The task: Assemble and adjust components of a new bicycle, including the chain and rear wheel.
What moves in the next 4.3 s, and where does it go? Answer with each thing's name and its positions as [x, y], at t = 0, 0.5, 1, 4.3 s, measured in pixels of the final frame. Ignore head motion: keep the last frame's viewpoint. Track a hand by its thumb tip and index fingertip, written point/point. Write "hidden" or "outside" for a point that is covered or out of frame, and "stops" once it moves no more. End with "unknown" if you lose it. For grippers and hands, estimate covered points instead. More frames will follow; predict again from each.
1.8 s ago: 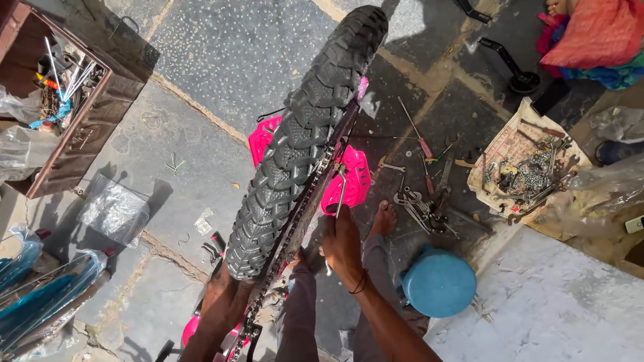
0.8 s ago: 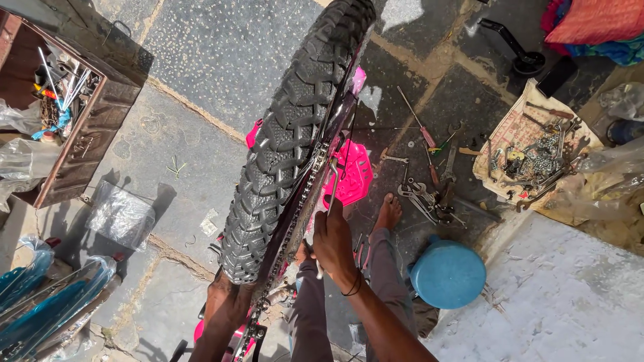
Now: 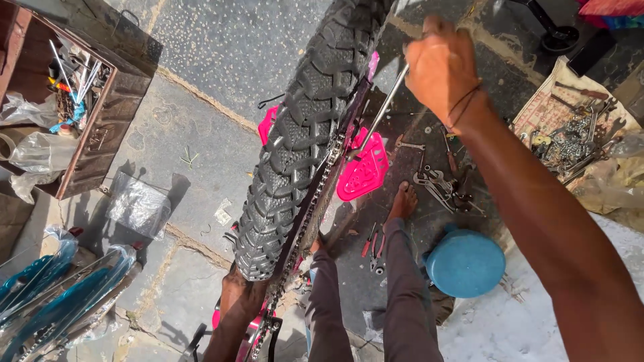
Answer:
pink children's bicycle: [297, 186] [298, 183] [299, 173] [314, 192]
silver ring spanner: [385, 106] [350, 204] [338, 192] [356, 209]
left hand: [266, 271]/[269, 266] [270, 267]/[262, 246] [269, 263]/[262, 243] [289, 284]/[274, 260]
right hand: [415, 85]/[416, 74] [323, 261]/[330, 252] [320, 249]/[327, 217] [380, 183]/[356, 198]

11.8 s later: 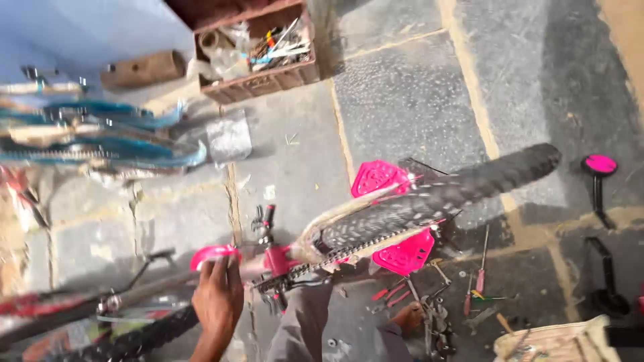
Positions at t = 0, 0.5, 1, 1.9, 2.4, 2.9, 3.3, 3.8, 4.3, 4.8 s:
pink children's bicycle: [302, 251] [256, 281] [206, 267] [219, 275] [206, 268] [228, 275] [225, 275] [224, 274] [222, 269] [231, 273]
steel-headed hammer: hidden hidden hidden [362, 279] [308, 262] [279, 245] [253, 232] [237, 226] [242, 209] [249, 233]
left hand: [236, 261]/[232, 259] [244, 249]/[242, 251] [212, 247]/[219, 246] [263, 242]/[271, 238] [231, 239]/[237, 233] [247, 253]/[252, 249] [247, 251]/[251, 247] [248, 254]/[253, 249] [247, 251]/[250, 250] [254, 253]/[259, 250]

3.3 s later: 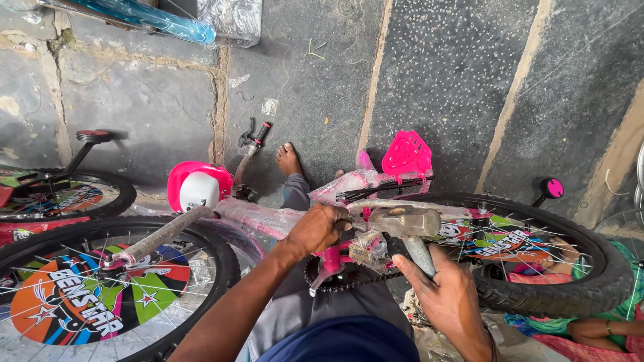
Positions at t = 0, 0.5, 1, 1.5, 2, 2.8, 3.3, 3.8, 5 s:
pink children's bicycle: [312, 241] [314, 240] [311, 229] [314, 232] [316, 235] [320, 242] [322, 240] [322, 244] [319, 231]
steel-headed hammer: [415, 243] [394, 227] [425, 219] [389, 230] [418, 212] [422, 212] [424, 204] [413, 205] [438, 212]
left hand: [348, 226]/[349, 222] [349, 232]/[354, 225] [348, 227]/[348, 224] [346, 226]/[350, 222] [352, 225]/[355, 220] [357, 219]/[358, 216] [356, 219]/[358, 215] [357, 227]/[363, 220] [348, 204]/[348, 200]
right hand: [399, 258]/[414, 256] [385, 242]/[400, 216] [400, 238]/[417, 211] [393, 240]/[407, 218] [402, 226]/[412, 208] [412, 221]/[421, 210] [413, 217]/[426, 204] [405, 218]/[412, 203] [420, 213]/[425, 227]

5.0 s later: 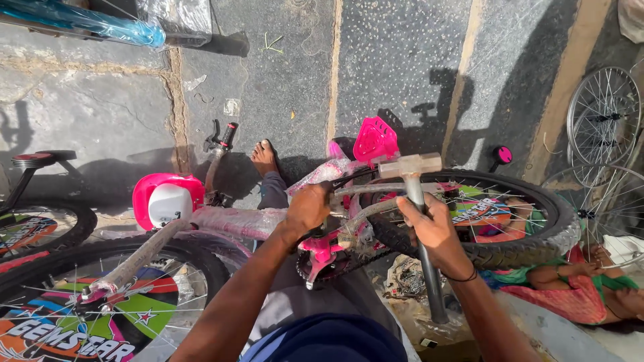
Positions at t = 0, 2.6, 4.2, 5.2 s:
pink children's bicycle: [302, 233] [332, 167] stops
steel-headed hammer: [417, 201] [415, 354] hidden hidden
left hand: [331, 203]/[330, 199] [283, 299]/[286, 293] unknown
right hand: [401, 204]/[406, 217] [410, 355]/outside unknown

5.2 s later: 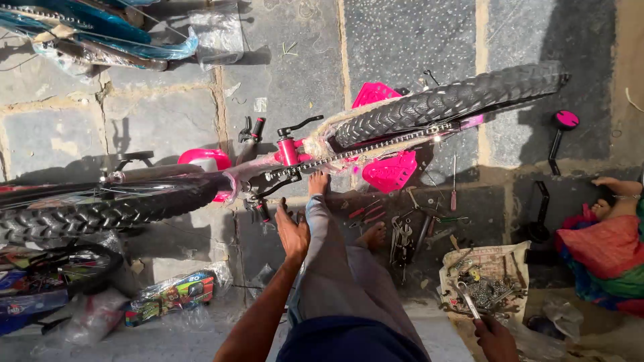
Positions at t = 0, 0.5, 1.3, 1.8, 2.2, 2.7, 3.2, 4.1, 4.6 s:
pink children's bicycle: [287, 161] [287, 161] [344, 225] [399, 211] [399, 211] [400, 208] [381, 215] [384, 213] [397, 213]
silver ring spanner: hidden hidden [424, 322] [457, 254] [433, 241] [460, 250] [479, 223] [469, 259] [440, 248]
left hand: [307, 234]/[289, 222] [300, 279]/[274, 269] [352, 241]/[347, 224] [354, 204]/[344, 196] [292, 211]/[286, 208] [340, 232]/[348, 220] [315, 259]/[314, 251] [326, 259]/[318, 232] [344, 254]/[337, 233]

